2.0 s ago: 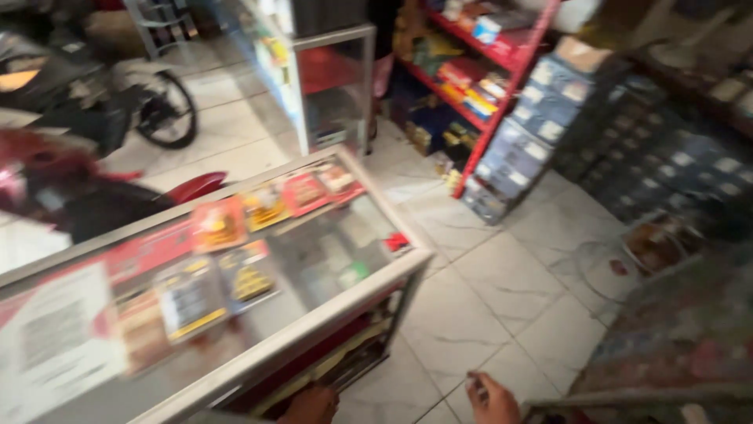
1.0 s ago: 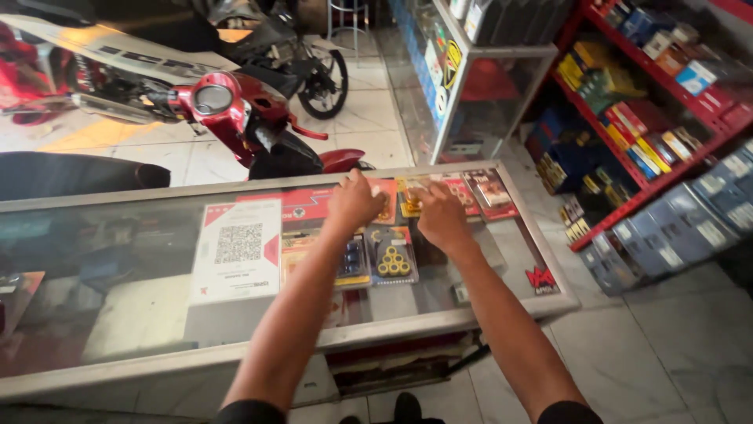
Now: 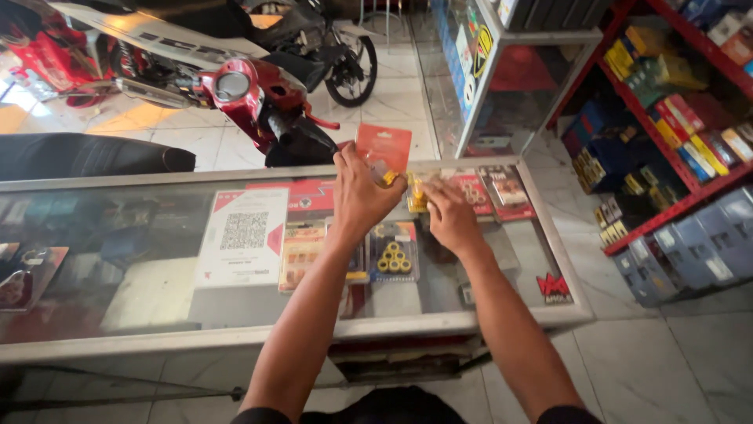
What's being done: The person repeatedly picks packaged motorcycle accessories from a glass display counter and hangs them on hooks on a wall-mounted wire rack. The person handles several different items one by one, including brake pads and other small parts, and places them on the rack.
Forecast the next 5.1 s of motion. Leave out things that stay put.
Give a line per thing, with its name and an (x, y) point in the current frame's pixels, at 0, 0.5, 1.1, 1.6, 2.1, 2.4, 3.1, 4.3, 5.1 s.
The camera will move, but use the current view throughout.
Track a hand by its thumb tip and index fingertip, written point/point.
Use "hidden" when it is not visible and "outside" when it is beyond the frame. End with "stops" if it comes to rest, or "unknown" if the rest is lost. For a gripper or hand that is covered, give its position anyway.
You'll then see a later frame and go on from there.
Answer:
orange blister pack with gold part: (382, 157) (428, 258) (477, 353) outside outside outside hidden hidden hidden
left hand: (400, 174)/(354, 144) (441, 297)/(399, 227) (438, 369)/(451, 365) outside outside outside unknown
right hand: (429, 201)/(420, 183) (444, 234)/(437, 219) (506, 349)/(505, 327) outside outside outside unknown

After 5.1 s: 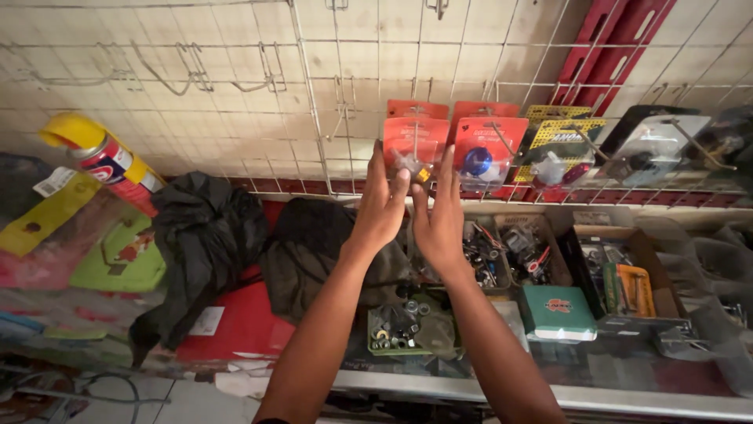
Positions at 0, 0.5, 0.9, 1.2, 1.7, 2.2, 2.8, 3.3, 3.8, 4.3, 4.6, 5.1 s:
left hand: (405, 171)/(384, 140) (375, 258)/(367, 239) outside outside outside outside unknown
right hand: (417, 188)/(453, 148) (412, 285)/(415, 259) outside outside outside outside unknown

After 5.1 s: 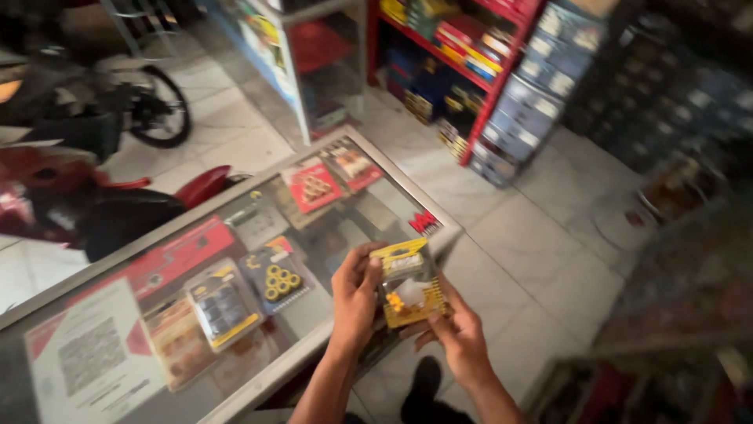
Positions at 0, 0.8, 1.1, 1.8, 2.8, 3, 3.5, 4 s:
yellow and black ANOM blister pack: (408, 283) (586, 286) (678, 321) outside outside outside outside outside
left hand: (378, 259)/(385, 247) (555, 271)/(557, 284) (654, 295)/(651, 306) outside outside outside outside outside
right hand: (431, 309)/(433, 270) (618, 310)/(591, 290) (708, 351)/(705, 339) outside outside outside outside outside

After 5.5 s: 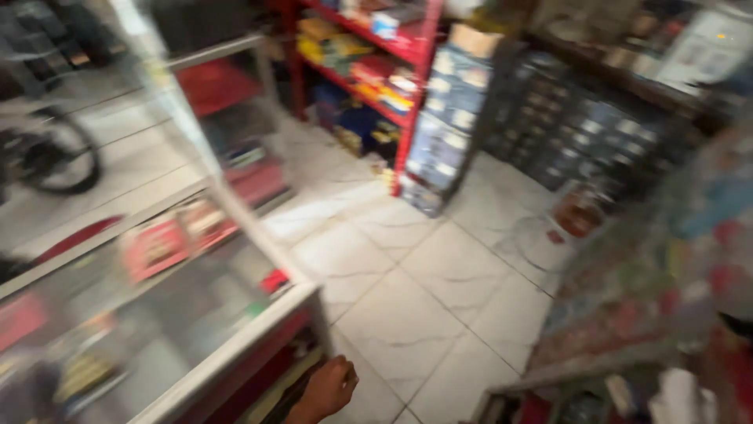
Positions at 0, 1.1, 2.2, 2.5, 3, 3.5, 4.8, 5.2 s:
red HVS roller pack: (155, 246) (155, 246) (158, 242) (153, 246) (178, 277) (208, 295) (541, 341) outside
left hand: (357, 378)/(353, 377) (142, 316)/(131, 314) (174, 248)/(94, 262) (168, 247)/(82, 254) (187, 285)/(148, 276) (187, 313)/(169, 304) (524, 334)/(528, 344) (670, 413)/outside

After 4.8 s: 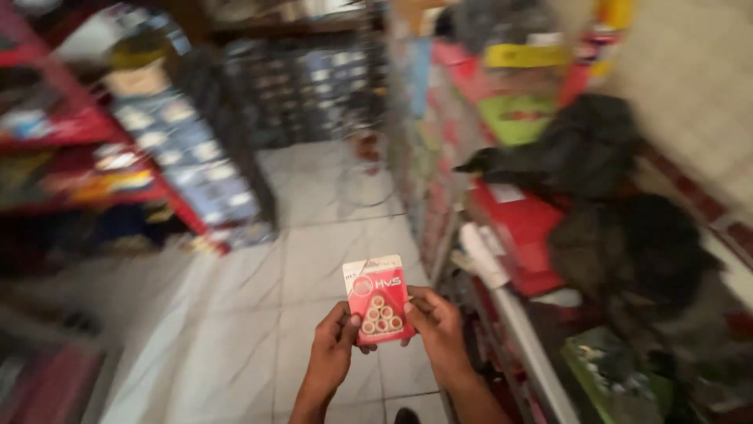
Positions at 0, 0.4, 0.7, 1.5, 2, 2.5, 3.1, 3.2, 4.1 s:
red HVS roller pack: (378, 300) (498, 270) (573, 235) outside outside outside outside outside outside
left hand: (357, 315)/(368, 318) (470, 271)/(476, 279) (540, 229)/(545, 238) (732, 67)/(729, 85) (739, 76)/(737, 90) outside outside outside outside
right hand: (407, 304)/(398, 292) (524, 293)/(522, 280) (594, 265)/(597, 255) outside outside outside outside (738, 145)/outside (751, 147)/outside

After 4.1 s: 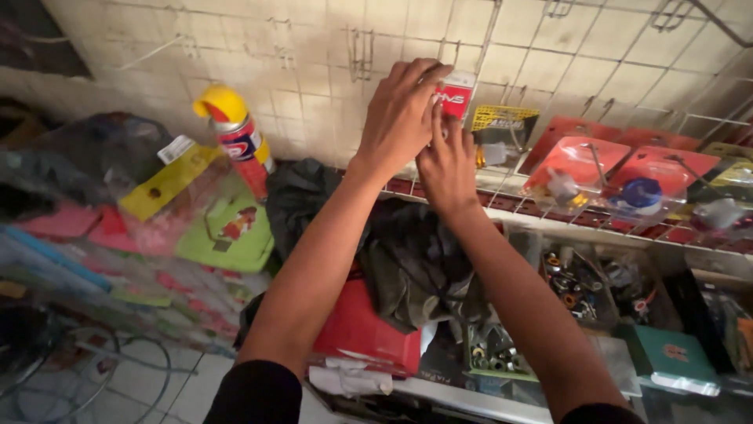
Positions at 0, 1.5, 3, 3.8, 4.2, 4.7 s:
left hand: (433, 99)/(445, 72) outside unknown
right hand: (426, 152)/(426, 120) outside unknown

